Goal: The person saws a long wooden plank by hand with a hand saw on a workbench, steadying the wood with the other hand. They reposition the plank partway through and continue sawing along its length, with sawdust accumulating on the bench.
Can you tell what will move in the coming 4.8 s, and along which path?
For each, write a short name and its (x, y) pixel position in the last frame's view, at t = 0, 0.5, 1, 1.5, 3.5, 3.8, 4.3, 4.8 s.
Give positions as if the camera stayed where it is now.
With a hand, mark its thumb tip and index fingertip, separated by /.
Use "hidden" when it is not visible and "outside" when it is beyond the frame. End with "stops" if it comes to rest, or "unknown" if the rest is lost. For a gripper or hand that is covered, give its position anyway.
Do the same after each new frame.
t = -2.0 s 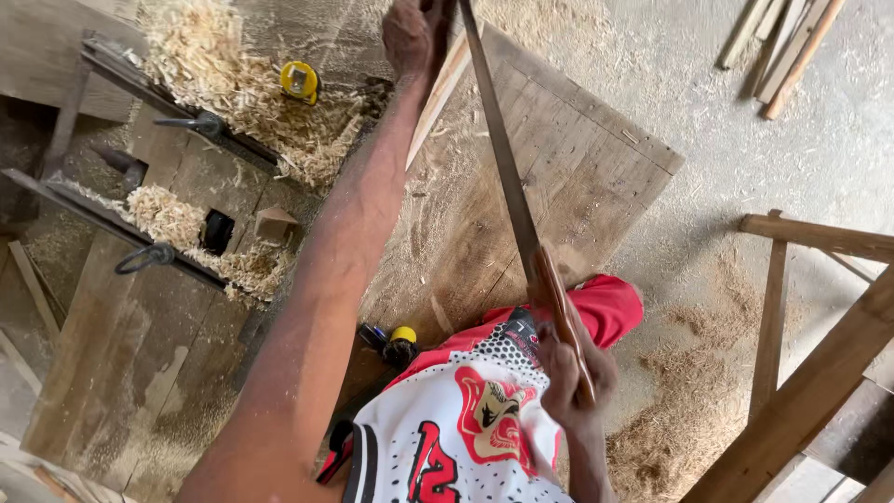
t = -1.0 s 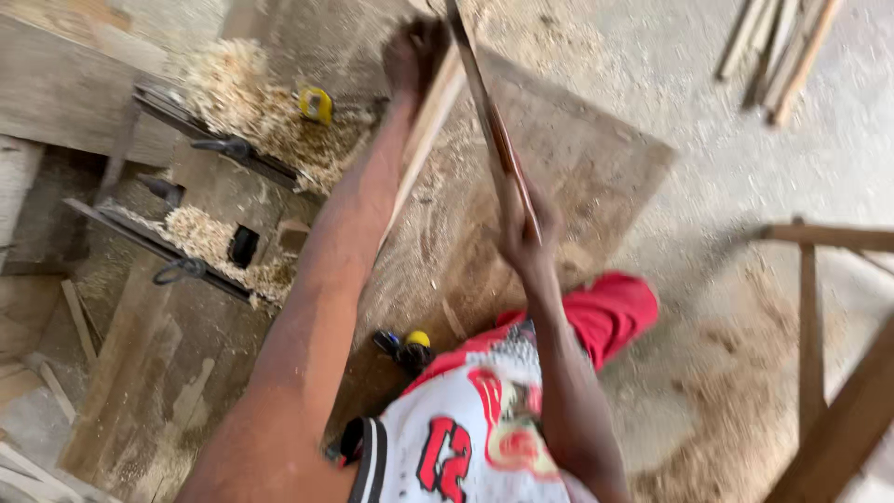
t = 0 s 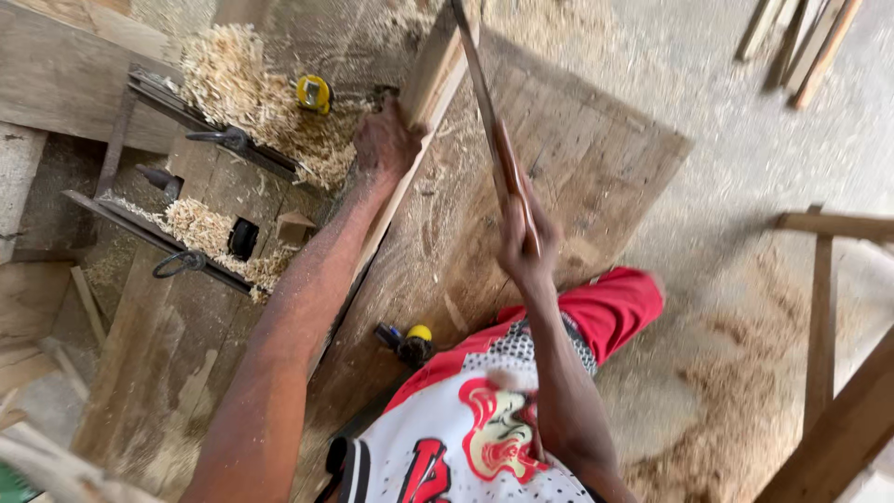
hand saw with wooden handle: (496, 133) (493, 143) (508, 208) (509, 212) (474, 80) (497, 174) (472, 53) (468, 47)
left hand: (424, 114)/(401, 91) (423, 125)/(402, 105) (423, 100)/(397, 76) (420, 88)/(390, 72) (427, 121)/(399, 106) (423, 104)/(394, 82) (416, 105)/(398, 86) (421, 120)/(398, 102)
right hand: (517, 203)/(524, 172) (519, 213)/(523, 183) (541, 312)/(544, 274) (542, 327)/(550, 288) (481, 126)/(489, 85) (528, 258)/(533, 217) (480, 109)/(481, 76) (478, 82)/(482, 50)

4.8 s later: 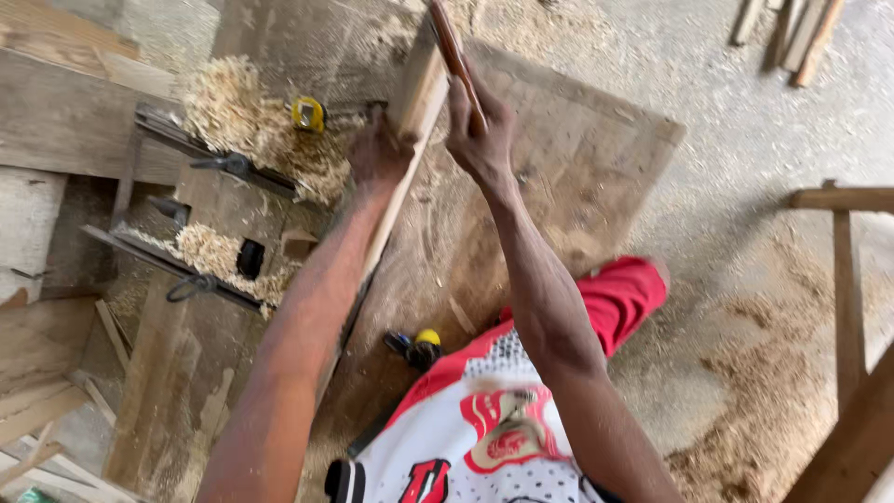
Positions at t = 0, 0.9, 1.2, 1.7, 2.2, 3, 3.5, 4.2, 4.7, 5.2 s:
hand saw with wooden handle: (450, 53) (502, 218) (446, 33) (474, 109) (502, 216) (457, 62) (485, 153) (455, 91) (443, 48) (515, 209)
left hand: (415, 128)/(390, 112) (417, 125)/(379, 87) (414, 113)/(390, 92) (416, 118)/(380, 94) (419, 132)/(391, 117) (414, 119)/(385, 103) (421, 125)/(377, 90) (407, 128)/(382, 110) (419, 140)/(392, 107) (422, 127)/(398, 111)
right hand: (462, 85)/(464, 54) (540, 325)/(547, 288) (463, 90)/(466, 65) (505, 174)/(506, 140) (543, 322)/(545, 283) (475, 107)/(473, 76) (533, 233)/(521, 195) (476, 161)/(481, 125) (445, 91)/(462, 59) (560, 313)/(558, 284)

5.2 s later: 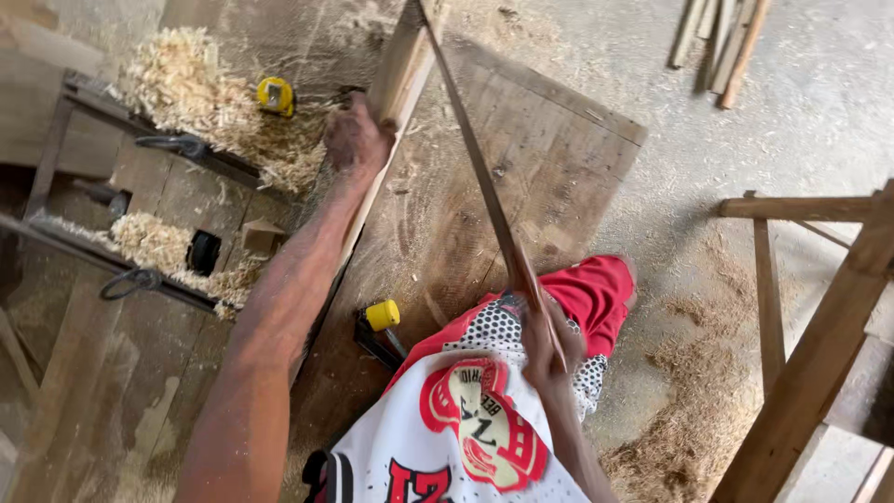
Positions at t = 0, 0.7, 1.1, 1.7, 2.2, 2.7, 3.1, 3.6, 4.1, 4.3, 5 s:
hand saw with wooden handle: (492, 203) (477, 168) (480, 191) (460, 120) (441, 38) (440, 59) (491, 211) (469, 155) (439, 47) (484, 196) (465, 138)
long wooden plank: (356, 224) (347, 232) (343, 232) (333, 241) (338, 247) stops
left hand: (392, 121)/(367, 103) (386, 118)/(357, 95) (379, 112)/(349, 82) (390, 127)/(363, 97) (388, 118)/(365, 99) (387, 106)/(353, 89) (390, 127)/(361, 109) (390, 114)/(353, 82) (390, 118)/(363, 103) (391, 126)/(356, 101) (391, 121)/(351, 94)
right hand: (536, 305)/(533, 278) (509, 238)/(503, 213) (513, 284)/(520, 245) (486, 191)/(488, 162) (441, 68)/(434, 54) (466, 114)/(455, 94) (528, 296)/(527, 268) (504, 233)/(504, 205) (453, 115)/(455, 88) (528, 296)/(528, 265) (498, 211)/(490, 192)

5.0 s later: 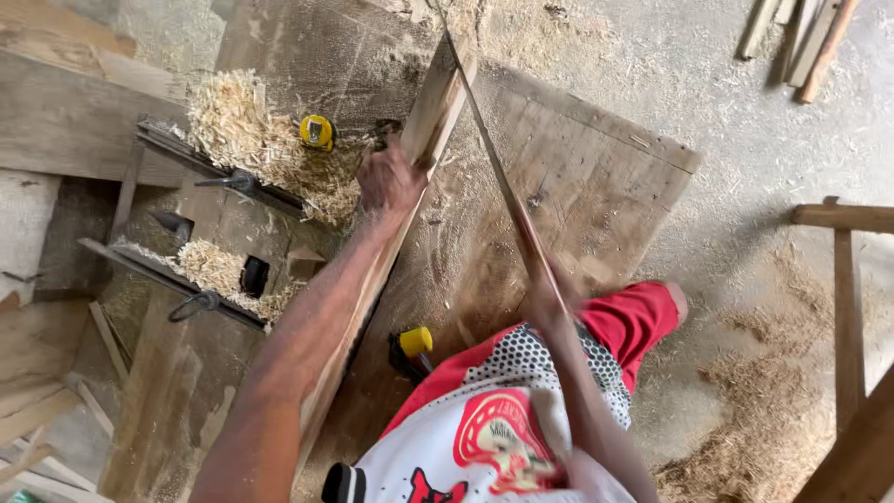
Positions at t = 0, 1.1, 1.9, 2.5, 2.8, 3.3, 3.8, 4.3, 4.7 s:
hand saw with wooden handle: (500, 175) (513, 223) (481, 130) (483, 129) (488, 129) (473, 34) (464, 57) (522, 196) (473, 81)
long wooden plank: (377, 272) (374, 271) (377, 267) (376, 272) (386, 258) (402, 246) (403, 240) (412, 237) (392, 255)
left hand: (429, 147)/(390, 124) (431, 149)/(397, 134) (427, 144)/(391, 126) (429, 148)/(388, 122) (430, 140)/(396, 104) (439, 139)/(417, 112) (437, 134)/(410, 110) (444, 138)/(418, 118) (444, 139)/(420, 99)
right hand: (533, 250)/(526, 228) (557, 336)/(557, 302) (504, 194)/(502, 176) (519, 214)/(513, 193) (524, 210)/(525, 192) (498, 102)/(499, 120) (508, 139)/(510, 158) (557, 302)/(559, 317) (530, 188)/(533, 208)

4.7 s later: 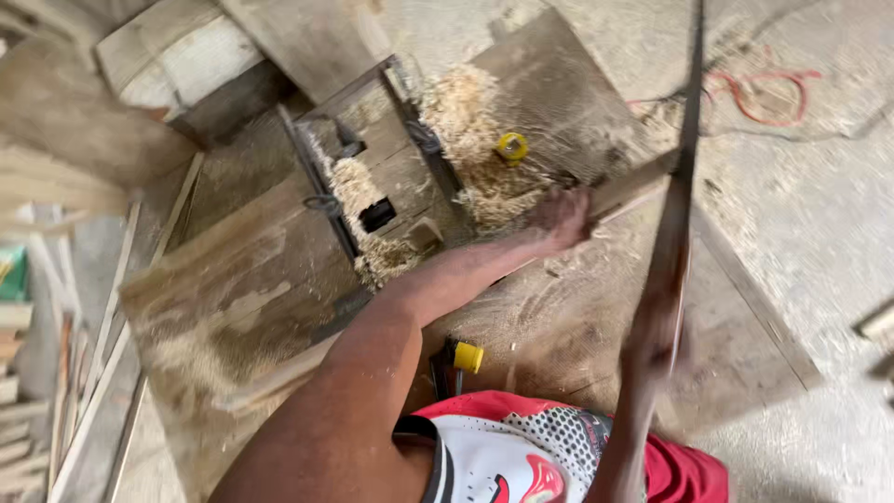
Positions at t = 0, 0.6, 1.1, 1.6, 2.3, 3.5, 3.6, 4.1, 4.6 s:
hand saw with wooden handle: (679, 196) (685, 173) (696, 152) (662, 244) (666, 208) (659, 232) (679, 179) (661, 232) (634, 334)
long wooden plank: (482, 279) (483, 284) (500, 279) (486, 287) (460, 289) (463, 291) (471, 285) (463, 289) (461, 289)
left hand: (592, 222)/(596, 182) (594, 229)/(596, 183) (587, 230)/(586, 190) (585, 228)/(574, 197) (570, 227)/(564, 191) (574, 228)/(568, 194) (577, 220)/(573, 196) (571, 227)/(564, 191) (577, 231)/(560, 204)
right hand: (668, 304)/(654, 322) (674, 278)/(663, 298) (681, 204)/(674, 231) (657, 307)/(641, 310) (660, 242)/(649, 239) (656, 304)/(648, 290) (671, 195)/(663, 199) (656, 288)/(643, 287) (622, 458)/(622, 437)

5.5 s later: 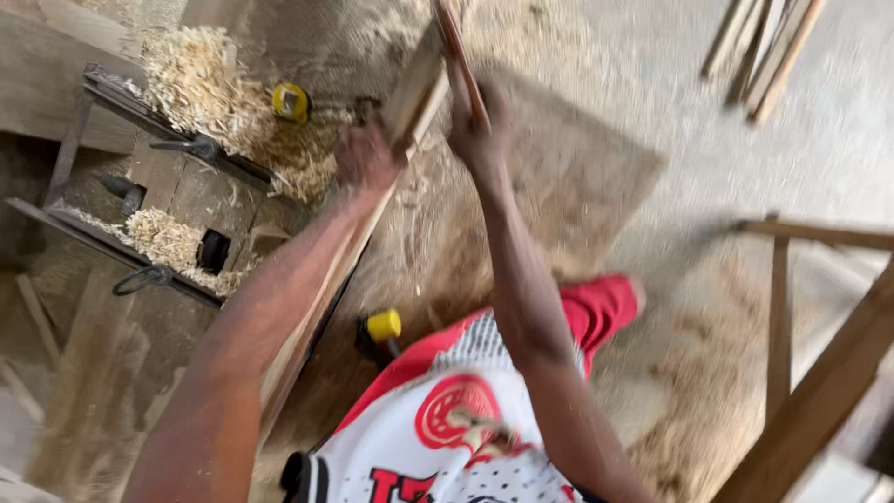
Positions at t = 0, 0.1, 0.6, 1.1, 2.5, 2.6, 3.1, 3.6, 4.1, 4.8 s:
hand saw with wooden handle: (458, 59) (457, 63) (463, 72) (494, 206) (476, 74) (468, 53) (568, 151) (570, 191) (647, 276) (662, 211)
long wooden plank: (349, 251) (348, 258) (351, 256) (345, 259) (345, 257) (344, 257) (344, 244) (332, 228) (304, 248) hidden
left hand: (404, 128)/(374, 102) (408, 127)/(383, 101) (408, 133)/(384, 115) (408, 139)/(384, 114) (409, 129)/(376, 113) (412, 130)/(379, 109) (400, 142)/(373, 121) (380, 125)/(344, 112) (427, 218)/(401, 188) (496, 279)/(479, 264)
right hand: (465, 102)/(468, 102) (452, 77)/(461, 79) (481, 120)/(489, 108) (528, 302)/(528, 283) (518, 144)/(526, 123) (502, 107)/(498, 116) (614, 243)/(582, 235) (635, 310)/(601, 323) (758, 373)/(728, 343) outside/(881, 209)

